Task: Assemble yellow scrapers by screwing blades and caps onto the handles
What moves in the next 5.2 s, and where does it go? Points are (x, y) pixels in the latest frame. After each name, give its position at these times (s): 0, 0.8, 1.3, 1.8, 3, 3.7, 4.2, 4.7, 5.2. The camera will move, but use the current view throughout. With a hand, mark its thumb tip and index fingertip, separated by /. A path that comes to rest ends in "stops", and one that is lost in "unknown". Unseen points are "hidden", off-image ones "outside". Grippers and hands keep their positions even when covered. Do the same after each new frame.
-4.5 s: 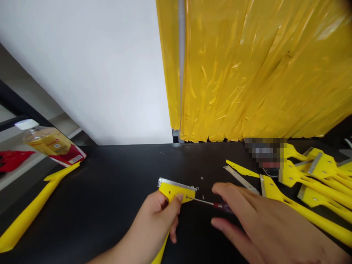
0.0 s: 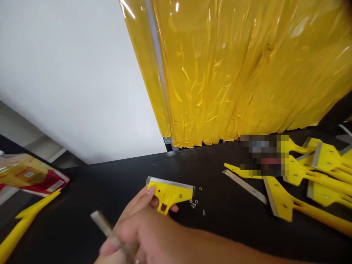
yellow scraper with blade and cap: hidden (160, 221) (162, 219) (171, 256) outside outside outside outside outside
screwdriver with dark red handle: hidden hidden (218, 199) (216, 198) (220, 212) (221, 217) (222, 215) (225, 218) (226, 217)

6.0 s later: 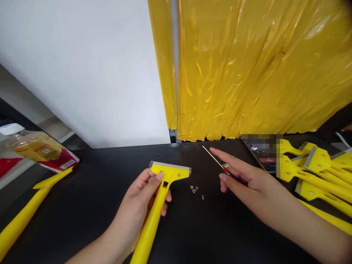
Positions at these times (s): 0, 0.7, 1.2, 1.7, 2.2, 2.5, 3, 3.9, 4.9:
yellow scraper with blade and cap: (161, 198) (162, 197) (162, 199) (162, 199) (163, 199) (163, 200) (163, 200) (179, 236) (179, 236)
screwdriver with dark red handle: (226, 170) (227, 208) (225, 194) (225, 190) (226, 191) (227, 191) (227, 192) (227, 190) (224, 196)
small silver screw: (203, 197) (203, 197) (203, 197) (203, 197) (205, 200) (206, 199) (206, 201) (193, 214) (188, 211)
left hand: (163, 174)/(164, 179) (163, 174)/(164, 181) (165, 175)/(166, 181) (165, 174)/(165, 182) (166, 174)/(166, 182) (167, 175)/(167, 183) (168, 175)/(168, 183) (187, 203)/(193, 216) (187, 205)/(191, 216)
right hand: (223, 174)/(213, 155) (223, 209)/(218, 211) (218, 194)/(218, 203) (217, 189)/(216, 195) (220, 190)/(217, 195) (221, 191)/(220, 196) (221, 192)/(219, 197) (227, 181)/(226, 188) (223, 191)/(222, 196)

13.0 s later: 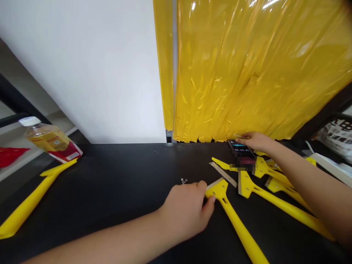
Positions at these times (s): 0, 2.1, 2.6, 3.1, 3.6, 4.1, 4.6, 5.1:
yellow scraper with blade and cap: (228, 209) (246, 212) stops
screwdriver with dark red handle: (245, 137) (222, 176) (218, 194) (207, 201) (204, 207) (212, 194) (206, 199) (213, 177)
yellow scraper handle: (36, 196) (154, 196) (161, 191) (159, 193) (156, 197) (174, 212) (173, 217) (172, 221)
steel scraper blade: (223, 174) (218, 170) (210, 176) (202, 195) (197, 199) (193, 194) (189, 202) (185, 205)
left hand: (212, 199)/(207, 200) (172, 168)/(167, 182) (171, 173)/(171, 187) (162, 169)/(175, 190) (167, 174)/(169, 186) (187, 197)/(187, 213) (190, 200)/(190, 218) (189, 207)/(186, 218)
right hand: (237, 139)/(238, 136) (228, 173)/(217, 171) (224, 189)/(206, 183) (213, 195)/(208, 193) (213, 206)/(211, 207) (196, 195)/(204, 205) (190, 199)/(195, 209) (209, 171)/(201, 166)

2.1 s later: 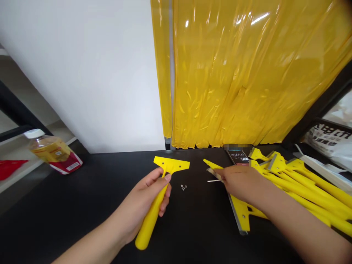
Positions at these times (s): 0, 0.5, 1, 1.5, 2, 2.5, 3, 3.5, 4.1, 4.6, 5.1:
screwdriver with dark red handle: (220, 180) (217, 198) (207, 206) (204, 211) (210, 197) (206, 203) (211, 181) (209, 183) (213, 180) (212, 187) (211, 195)
yellow scraper handle: (158, 199) (164, 189) (162, 191) (159, 193) (175, 207) (174, 212) (173, 217) (167, 217) (166, 221) (169, 227) (166, 222)
steel scraper blade: (216, 175) (208, 179) (201, 197) (195, 201) (191, 194) (188, 202) (184, 205) (181, 201) (182, 201) (194, 217) (185, 195)
flat yellow scraper cap: (212, 165) (212, 165) (212, 165) (212, 165) (212, 165) (212, 165) (212, 165) (204, 177) (201, 181) (185, 203) (180, 199)
left hand: (173, 174)/(169, 187) (172, 179)/(172, 192) (163, 175)/(176, 196) (168, 179)/(170, 191) (187, 201)/(188, 217) (190, 204)/(191, 222) (190, 211)/(187, 223) (184, 205)/(180, 219) (184, 204)/(181, 216) (191, 215)/(188, 217) (185, 208)/(181, 217)
right hand: (225, 177)/(215, 176) (222, 193)/(206, 187) (212, 199)/(208, 197) (212, 209)/(210, 211) (196, 199)/(203, 208) (191, 204)/(196, 213) (207, 176)/(200, 171) (209, 182)/(209, 180) (203, 181)/(207, 185) (182, 200)/(192, 205) (190, 189)/(197, 201)

